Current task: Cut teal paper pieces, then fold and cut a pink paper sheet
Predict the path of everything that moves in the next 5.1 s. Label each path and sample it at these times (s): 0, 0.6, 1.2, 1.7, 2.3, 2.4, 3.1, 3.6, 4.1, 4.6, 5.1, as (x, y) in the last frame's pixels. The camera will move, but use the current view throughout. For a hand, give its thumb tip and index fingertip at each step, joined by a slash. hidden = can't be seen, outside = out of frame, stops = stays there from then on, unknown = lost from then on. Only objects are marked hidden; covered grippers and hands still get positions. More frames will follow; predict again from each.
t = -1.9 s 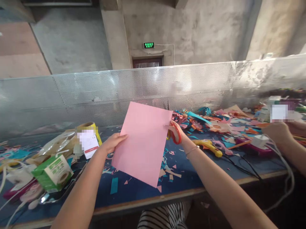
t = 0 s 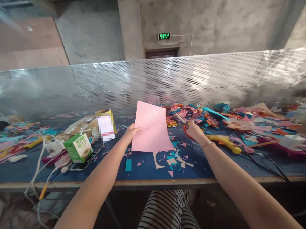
pink paper sheet: (151, 128) (153, 123) (157, 127) (158, 135) (158, 133) (159, 132) (154, 122) (157, 122) (156, 120) (150, 122) (151, 118)
red-handled scissors: (185, 126) (187, 136) stops
left hand: (141, 129)/(141, 125) (142, 126)/(141, 121) (143, 127)/(143, 123) (141, 127)/(140, 125) (143, 125)/(142, 121) (145, 129)/(144, 126) (141, 124)/(139, 121) (145, 127)/(145, 125) (145, 127)/(144, 122) (142, 124)/(140, 122) (141, 121)/(139, 119)
right hand: (185, 128)/(187, 124) (177, 122)/(177, 124) (173, 125)/(172, 123) (175, 126)/(173, 125) (172, 129)/(172, 121) (173, 128)/(173, 119) (170, 127)/(170, 127) (171, 126)/(172, 125) (172, 127)/(172, 124) (201, 117)/(205, 113) unknown

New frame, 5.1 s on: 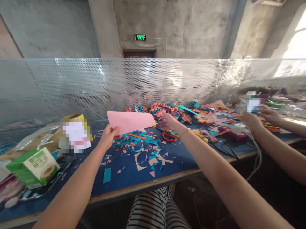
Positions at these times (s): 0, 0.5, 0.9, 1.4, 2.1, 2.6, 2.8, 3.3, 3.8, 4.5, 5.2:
pink paper sheet: (131, 122) (135, 125) (136, 126) (136, 120) (137, 126) (139, 126) (139, 125) (137, 125) stops
left hand: (120, 126)/(118, 124) (124, 130)/(122, 128) (124, 131)/(123, 128) (122, 126)/(121, 122) (123, 132)/(124, 128) (124, 132)/(125, 131) (124, 132)/(125, 132) (123, 132)/(123, 132) (122, 131)/(122, 131) (123, 133)/(122, 132) (124, 135)/(122, 133)

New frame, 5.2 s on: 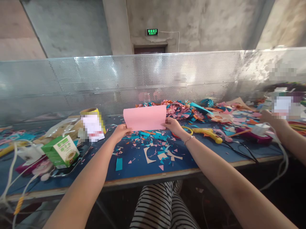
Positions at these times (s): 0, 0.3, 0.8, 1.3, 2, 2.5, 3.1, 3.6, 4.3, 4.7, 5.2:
pink paper sheet: (145, 118) (144, 118) (145, 118) (144, 117) (146, 132) (146, 136) (146, 137) (143, 139) (146, 139) (145, 141) (141, 121)
left hand: (134, 129)/(132, 127) (133, 128)/(132, 127) (133, 128)/(131, 126) (132, 127)/(131, 126) (132, 135)/(129, 127) (148, 136)/(145, 127) (148, 138)/(148, 132) (149, 139)/(144, 132) (139, 133)/(140, 132) (133, 131)/(135, 132) (128, 122)/(127, 121)
right hand: (161, 125)/(162, 122) (161, 125)/(162, 122) (160, 127)/(161, 124) (161, 127)/(162, 123) (163, 137)/(164, 135) (164, 140)/(160, 134) (161, 133)/(161, 132) (146, 134)/(141, 135) (151, 133)/(152, 131) (150, 133)/(149, 131) (156, 116)/(156, 117)

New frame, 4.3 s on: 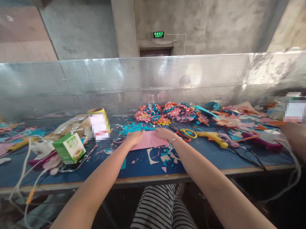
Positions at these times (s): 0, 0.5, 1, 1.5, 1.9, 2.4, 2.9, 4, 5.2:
pink paper sheet: (149, 140) (148, 142) (145, 121) (148, 125) (147, 124) (149, 125) (154, 126) (150, 123) (147, 139)
left hand: (143, 134)/(144, 133) (137, 131)/(138, 133) (132, 123)/(131, 121) (138, 126)/(136, 126) (138, 127)/(135, 127) (139, 128)/(135, 128) (143, 132)/(141, 134) (135, 126)/(136, 127) (136, 123)/(136, 127)
right hand: (154, 134)/(155, 132) (154, 134)/(152, 132) (160, 118)/(160, 118) (156, 122)/(157, 121) (157, 121)/(158, 122) (159, 118)/(159, 119) (163, 119)/(163, 119) (160, 121)/(162, 120) (153, 128)/(153, 127)

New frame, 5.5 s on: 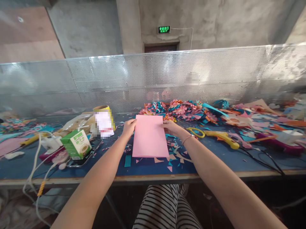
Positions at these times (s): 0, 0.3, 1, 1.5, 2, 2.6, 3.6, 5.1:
pink paper sheet: (150, 136) (151, 128) (152, 123) (152, 122) (152, 122) (153, 124) (151, 130) (154, 122)
left hand: (138, 119)/(138, 123) (139, 119)/(140, 121) (142, 124)/(141, 124) (140, 125)/(140, 123) (140, 125)/(140, 123) (140, 126)/(141, 123) (141, 124)/(139, 121) (145, 125)/(144, 125)
right hand: (158, 127)/(157, 126) (158, 126)/(159, 124) (161, 124)/(162, 123) (161, 123)/(162, 122) (161, 123)/(162, 123) (162, 123)/(162, 121) (161, 120)/(160, 121) (161, 119)/(162, 117)

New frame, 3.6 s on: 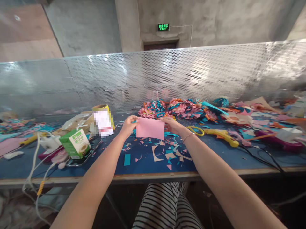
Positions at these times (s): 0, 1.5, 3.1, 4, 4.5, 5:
pink paper sheet: (150, 128) (153, 121) (149, 123) (154, 125) (158, 130) (158, 131)
left hand: (140, 122)/(138, 119) (144, 124)/(143, 123) (145, 122)/(147, 123) (144, 119)/(145, 120) (146, 126)/(146, 126) (151, 128)/(149, 131)
right hand: (160, 119)/(159, 120) (160, 118)/(161, 115) (155, 122)/(151, 123) (160, 119)/(158, 120) (162, 115)/(161, 112) (161, 117)/(164, 119)

